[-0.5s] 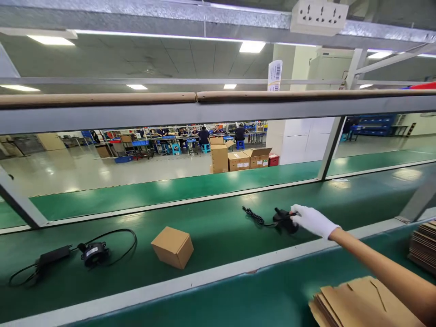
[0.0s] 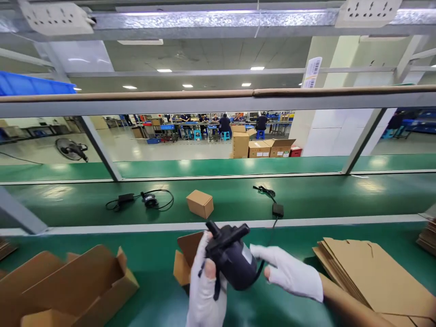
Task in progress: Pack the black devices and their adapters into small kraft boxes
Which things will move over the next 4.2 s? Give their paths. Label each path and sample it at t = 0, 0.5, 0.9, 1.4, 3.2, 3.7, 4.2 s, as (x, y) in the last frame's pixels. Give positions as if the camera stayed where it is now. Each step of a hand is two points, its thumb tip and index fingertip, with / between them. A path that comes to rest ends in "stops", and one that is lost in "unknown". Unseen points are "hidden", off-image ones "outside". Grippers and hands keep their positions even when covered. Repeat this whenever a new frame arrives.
black pump device: (233, 257) outside (164, 311) (173, 265) (188, 264) (178, 265) (178, 265)
black power adapter with cord: (278, 210) (278, 210) hidden hidden hidden (228, 271) (259, 277)
small kraft box: (189, 262) (189, 262) (189, 262) (198, 262) stops
left hand: (206, 259)/(211, 232) outside/(223, 307) outside/(191, 275) (183, 277)/(181, 251) (211, 285)/(215, 269) (213, 283)/(216, 273) (205, 293)/(215, 288)

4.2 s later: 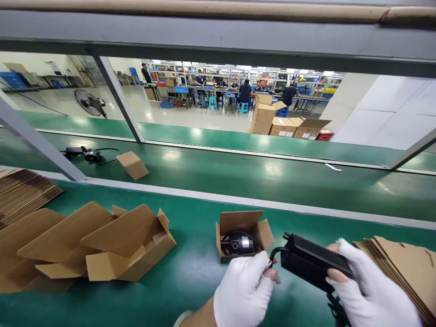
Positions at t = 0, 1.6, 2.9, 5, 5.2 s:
black power adapter with cord: (315, 263) (256, 237) (261, 238) hidden (248, 227)
small kraft box: (242, 238) hidden (250, 243) (245, 240) (244, 236)
right hand: (325, 260)/(324, 250) (266, 243)/(268, 232) (271, 251)/(273, 236) unknown

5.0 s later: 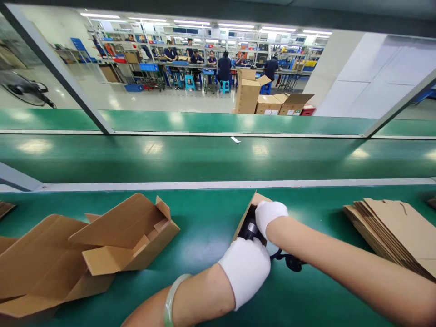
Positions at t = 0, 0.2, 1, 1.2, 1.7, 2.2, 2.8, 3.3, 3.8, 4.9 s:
black power adapter with cord: hidden (253, 211) (256, 214) (269, 213) (265, 198) (268, 202) (268, 217) stops
small kraft box: (251, 225) (250, 221) (249, 219) (255, 216) (251, 204) (253, 202) (261, 218) stops
left hand: (257, 260)/(257, 256) (263, 264)/(255, 255) (256, 250)/(256, 240) (253, 235)/(253, 227) (249, 228)/(250, 223) (248, 224)/(248, 216) (241, 225)/(237, 232) (279, 239)/(261, 229) (274, 241)/(269, 229) (246, 218)/(247, 208)

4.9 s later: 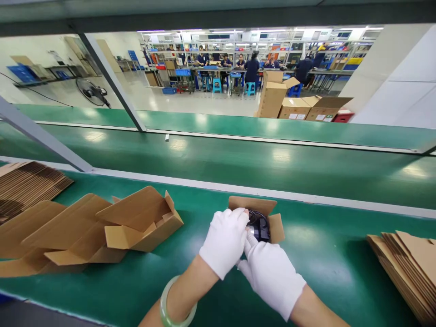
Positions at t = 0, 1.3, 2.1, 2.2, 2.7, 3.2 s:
small kraft box: (255, 225) (255, 225) (232, 208) (231, 209) (226, 216) (228, 226)
left hand: (242, 226)/(246, 216) (229, 238)/(233, 234) (229, 230)/(238, 208) (228, 225)/(237, 202) (223, 210)/(225, 197) (214, 222)/(211, 227)
right hand: (245, 260)/(242, 234) (267, 257)/(255, 246) (236, 213)/(251, 200) (236, 213)/(251, 200) (236, 213)/(246, 196) (249, 220)/(243, 224)

